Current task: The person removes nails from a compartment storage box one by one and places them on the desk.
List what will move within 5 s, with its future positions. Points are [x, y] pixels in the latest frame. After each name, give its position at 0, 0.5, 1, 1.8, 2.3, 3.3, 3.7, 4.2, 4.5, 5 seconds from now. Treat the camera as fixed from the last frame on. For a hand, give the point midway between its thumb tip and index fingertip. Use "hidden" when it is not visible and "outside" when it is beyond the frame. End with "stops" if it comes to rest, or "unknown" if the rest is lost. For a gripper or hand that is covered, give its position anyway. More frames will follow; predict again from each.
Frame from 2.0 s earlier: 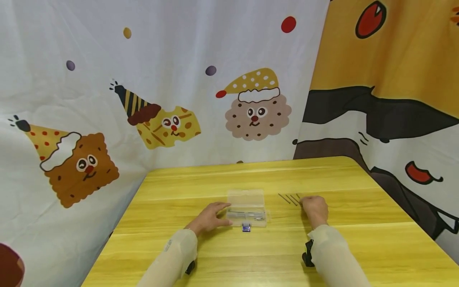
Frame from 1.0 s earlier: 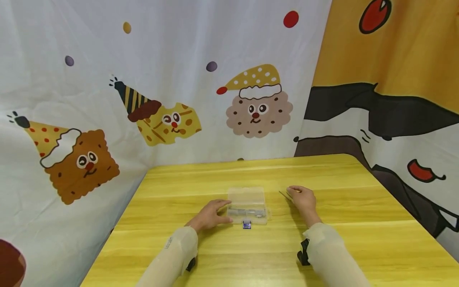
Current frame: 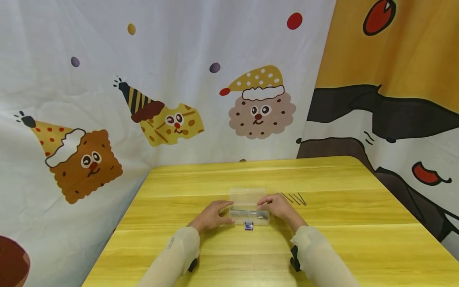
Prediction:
thin dark metal nail: hidden hidden hidden hidden hidden [250, 211] [250, 206] [260, 189] [284, 181] [306, 190]
right hand: [260, 207] [260, 209] [259, 211] [259, 213] [260, 212] [263, 212] [258, 208] [265, 191] [288, 187] [313, 199]

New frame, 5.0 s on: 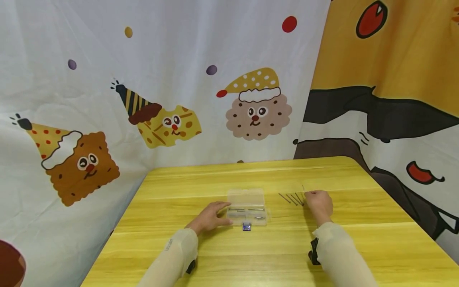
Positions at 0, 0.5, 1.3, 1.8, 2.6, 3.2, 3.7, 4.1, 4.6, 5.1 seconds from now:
thin dark metal nail: [303, 190] [305, 198] stops
thin dark metal nail: hidden hidden hidden hidden hidden hidden hidden [250, 211] [249, 209] [255, 194]
right hand: [310, 199] [312, 206] [309, 200] [287, 192] [258, 207] [258, 211] [258, 213] [258, 213] [258, 212] [261, 196]

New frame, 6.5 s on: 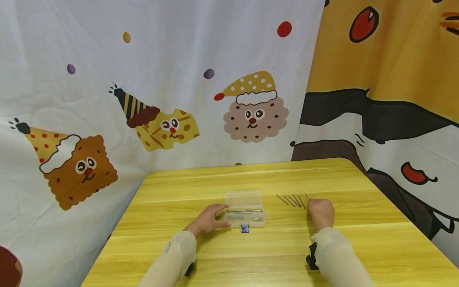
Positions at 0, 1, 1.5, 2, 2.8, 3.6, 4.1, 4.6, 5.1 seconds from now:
thin dark metal nail: hidden hidden hidden hidden [241, 212] [241, 212] [243, 205] [260, 194] [294, 189]
right hand: [315, 208] [296, 194] [268, 196] [255, 207] [251, 212] [251, 213] [253, 209] [266, 198] [302, 196]

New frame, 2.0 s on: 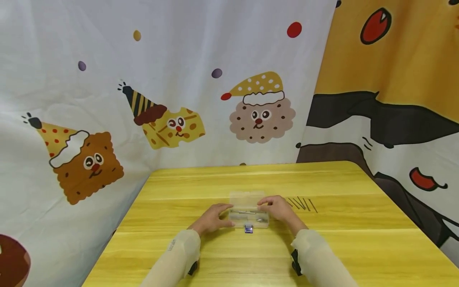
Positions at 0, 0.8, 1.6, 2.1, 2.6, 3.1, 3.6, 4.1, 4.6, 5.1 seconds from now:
thin dark metal nail: hidden [245, 212] [246, 212] [248, 206] [265, 195] [299, 191] [310, 199] [307, 202] stops
right hand: [259, 208] [255, 213] [255, 214] [257, 210] [271, 199] [307, 198] [316, 211] [315, 209] [307, 201] [276, 199]

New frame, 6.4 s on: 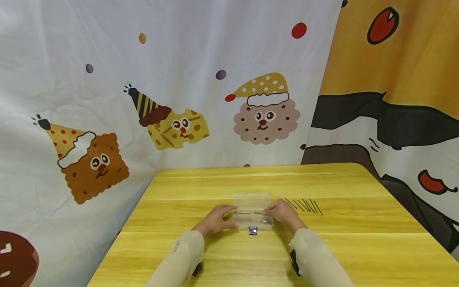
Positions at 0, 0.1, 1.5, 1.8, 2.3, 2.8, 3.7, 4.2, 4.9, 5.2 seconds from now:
thin dark metal nail: [256, 213] [256, 212] [261, 200] [280, 193] [310, 197] [324, 203] [326, 203] [329, 206] stops
right hand: [266, 214] [265, 215] [266, 204] [284, 197] [316, 204] [331, 216] [326, 209] [298, 197] [257, 208] [253, 210]

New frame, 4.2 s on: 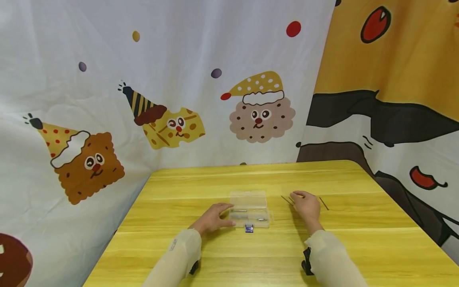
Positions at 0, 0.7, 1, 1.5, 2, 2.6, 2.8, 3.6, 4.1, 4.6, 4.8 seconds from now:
thin dark metal nail: [240, 210] [240, 210] [240, 210] [240, 210] [239, 211] [240, 213] [240, 213] [244, 204] [280, 194] [289, 202] [289, 201]
right hand: [294, 195] [254, 206] [250, 208] [248, 212] [245, 213] [246, 215] [246, 214] [249, 207] [287, 204] [299, 215] [298, 215]

